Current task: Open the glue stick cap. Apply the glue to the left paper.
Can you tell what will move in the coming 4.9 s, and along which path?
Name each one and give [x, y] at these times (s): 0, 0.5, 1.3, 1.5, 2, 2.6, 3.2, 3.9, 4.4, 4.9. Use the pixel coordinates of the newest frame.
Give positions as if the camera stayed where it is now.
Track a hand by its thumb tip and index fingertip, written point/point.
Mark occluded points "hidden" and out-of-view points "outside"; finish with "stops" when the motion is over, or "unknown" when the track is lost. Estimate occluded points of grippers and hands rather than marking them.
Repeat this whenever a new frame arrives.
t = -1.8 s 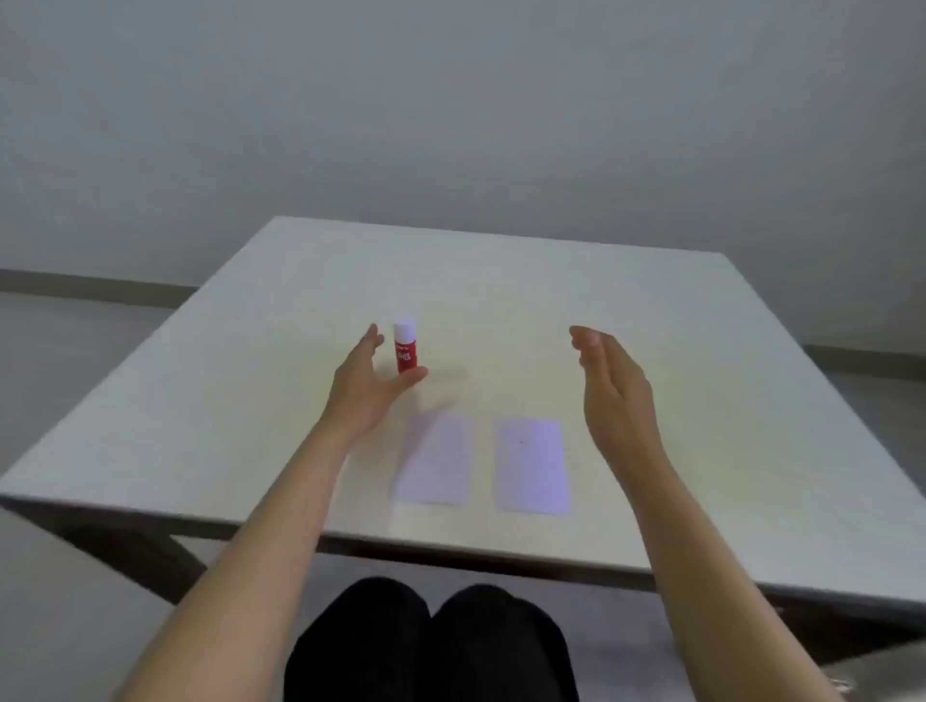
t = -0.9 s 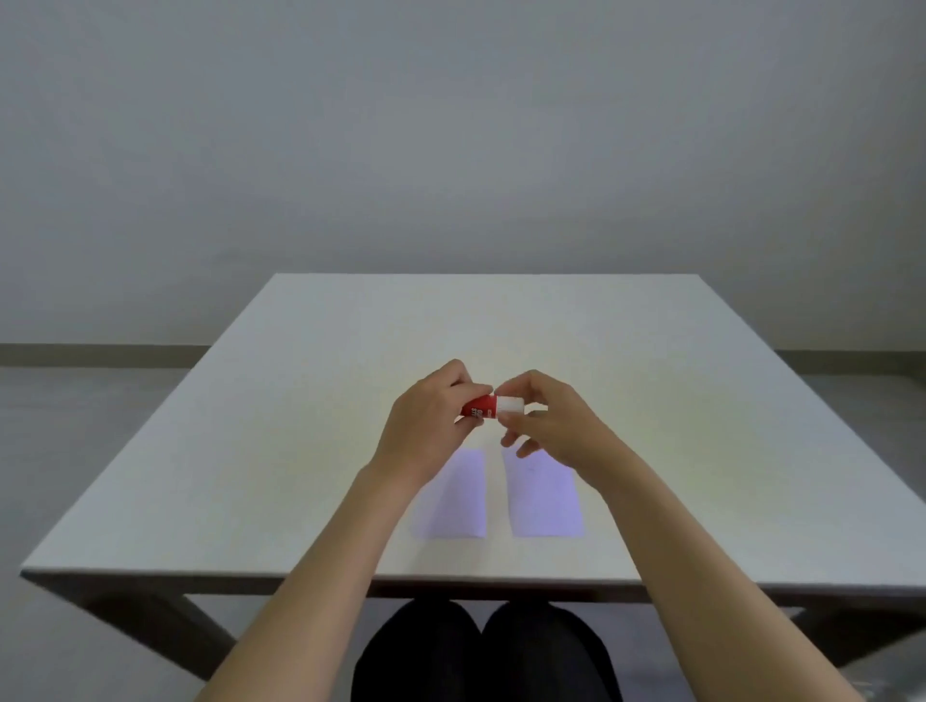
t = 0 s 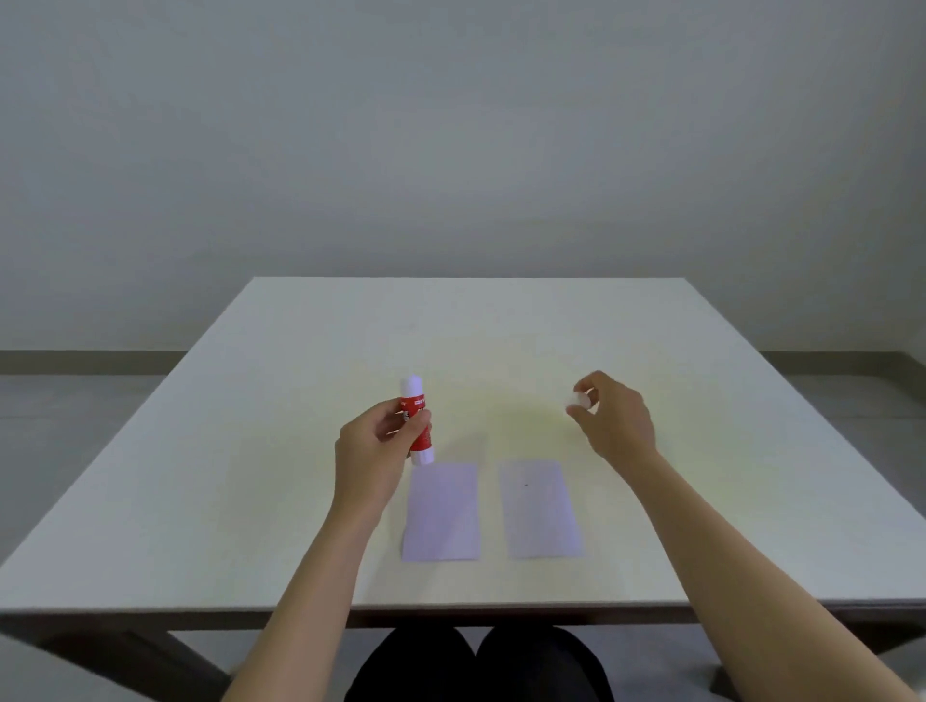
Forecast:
red and white glue stick: [418, 424] [425, 425] [448, 415] [453, 425] [460, 426] [472, 441] [423, 493] [465, 458] stops
small white glue cap: [579, 401] [578, 420] stops
left hand: [423, 412]/[424, 409] [423, 413]/[415, 402] [437, 402]/[431, 402] [449, 412]/[437, 412] [456, 413]/[443, 413] [412, 523]/[407, 441] [424, 548]/[426, 454] [420, 548]/[419, 451] [417, 558]/[419, 449] [416, 559]/[432, 460]
right hand: [574, 404]/[578, 393] [562, 417]/[577, 373] [470, 430]/[460, 433] [486, 423]/[477, 471] [497, 412]/[482, 471] [478, 429]/[473, 436] [417, 497]/[416, 492] [465, 461]/[468, 459] [467, 460]/[469, 453] [468, 460]/[469, 461]

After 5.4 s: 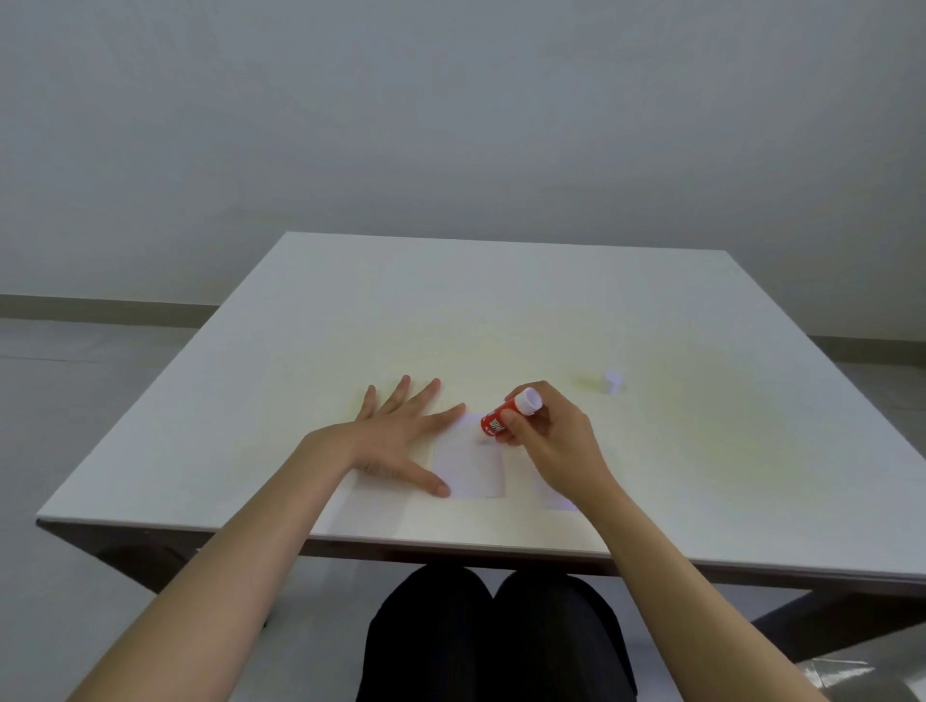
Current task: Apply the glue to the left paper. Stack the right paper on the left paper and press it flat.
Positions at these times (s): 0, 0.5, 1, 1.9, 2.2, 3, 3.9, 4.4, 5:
red and white glue stick: [508, 414] [523, 442] [478, 437] [493, 421] [524, 392] [496, 396] [409, 355] stops
small pale lavender paper: [469, 454] [469, 454] [469, 454] [469, 454] [469, 454] [469, 454] [469, 454] [469, 460] [526, 395]
left hand: [447, 494]/[462, 403] [448, 492]/[463, 402] [446, 492]/[463, 400] [448, 492]/[468, 400] [447, 491]/[465, 399] [497, 385]/[507, 380] [412, 348]/[406, 347] [423, 362]/[380, 324] [487, 429]/[501, 442]
right hand: [506, 415]/[507, 416] [523, 434]/[529, 443] [476, 424]/[487, 436] [494, 417]/[499, 422] [525, 387]/[524, 393] [505, 409]/[482, 417] [502, 479]/[494, 464] [466, 504]/[467, 477] [562, 401]/[551, 404]

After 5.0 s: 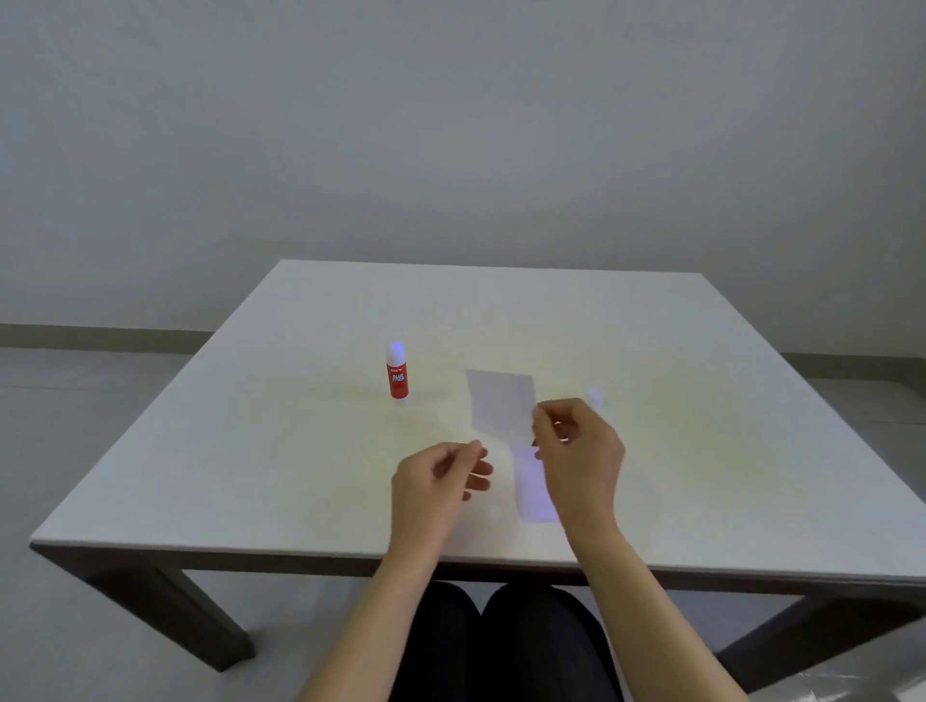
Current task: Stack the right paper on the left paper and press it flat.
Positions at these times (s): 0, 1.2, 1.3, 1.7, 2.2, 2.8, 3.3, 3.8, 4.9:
small pale lavender paper: [502, 407] [559, 467] [560, 469] [564, 469] [566, 470] [569, 474] [559, 468] stops
left hand: [472, 443]/[486, 456] [519, 468]/[512, 462] [520, 470]/[512, 464] [520, 474]/[513, 466] [522, 480]/[511, 466] [529, 478]/[530, 435] [541, 515]/[529, 434] [542, 514]/[527, 431] [542, 518]/[524, 424]
right hand: [543, 416]/[532, 419] [581, 474]/[588, 490] [581, 475]/[586, 490] [583, 477]/[589, 490] [585, 485]/[600, 490] [582, 480]/[602, 478] [591, 460]/[590, 454] [537, 467]/[541, 423] [545, 470]/[536, 420]

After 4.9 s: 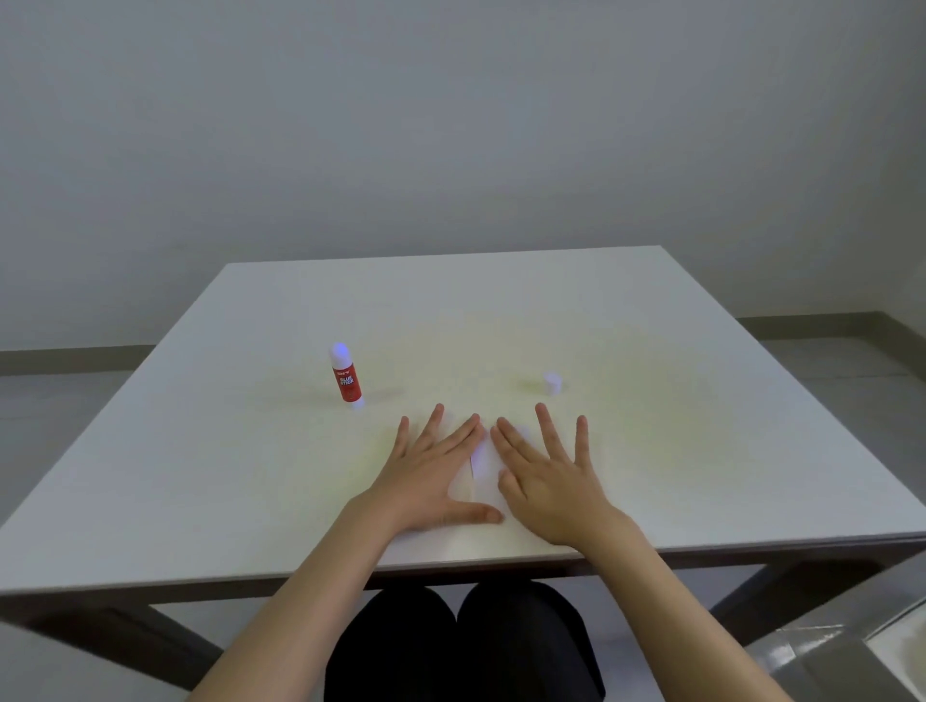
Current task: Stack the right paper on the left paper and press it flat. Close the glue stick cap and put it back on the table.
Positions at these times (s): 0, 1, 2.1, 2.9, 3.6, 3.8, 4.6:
red and white glue stick: [346, 378] [346, 378] [346, 378] [346, 378] [360, 376] [408, 380] [422, 409]
small white glue cap: [553, 384] [553, 384] [553, 384] [553, 384] [511, 414] [497, 424] [462, 479]
left hand: [503, 514]/[482, 417] [500, 517]/[478, 412] [501, 515]/[476, 404] [450, 465]/[442, 395] [368, 368]/[374, 383] [416, 372]/[420, 353] [444, 406]/[429, 393]
right hand: [504, 463]/[494, 412] [536, 494]/[518, 440] [528, 471]/[516, 422] [465, 441]/[469, 389] [557, 396]/[532, 384] [493, 411]/[456, 404] [424, 455]/[405, 445]

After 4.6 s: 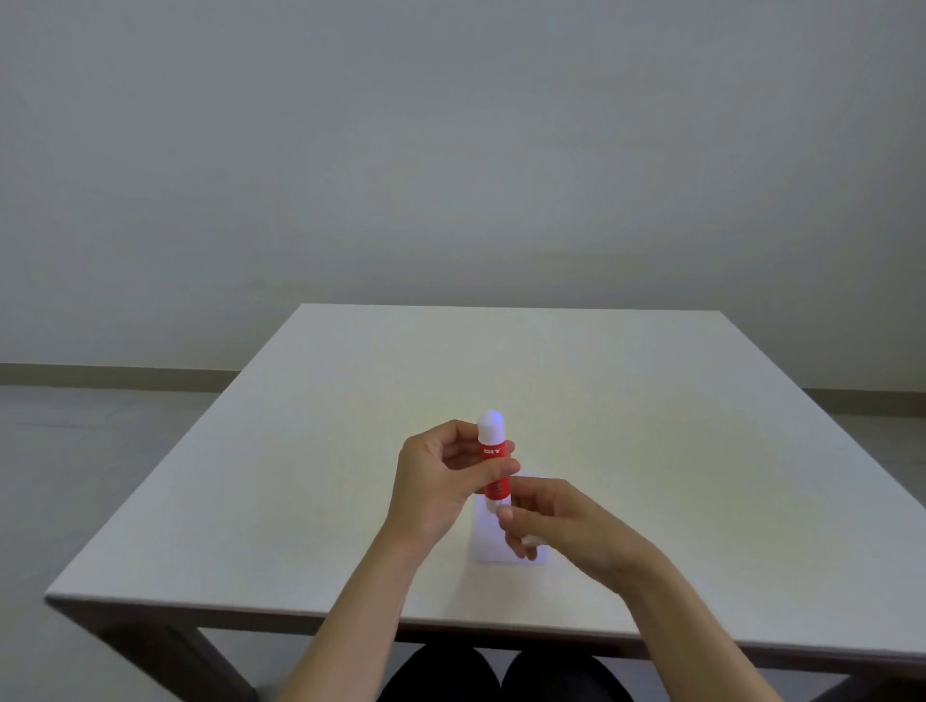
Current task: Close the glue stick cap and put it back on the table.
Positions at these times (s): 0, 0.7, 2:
red and white glue stick: [495, 465] [465, 464] [472, 499]
small white glue cap: [531, 540] hidden [503, 488]
left hand: [514, 463]/[501, 448] [486, 470]/[481, 452] [506, 512]/[503, 478]
right hand: [491, 510]/[472, 498] [512, 518]/[509, 488] [498, 470]/[512, 498]

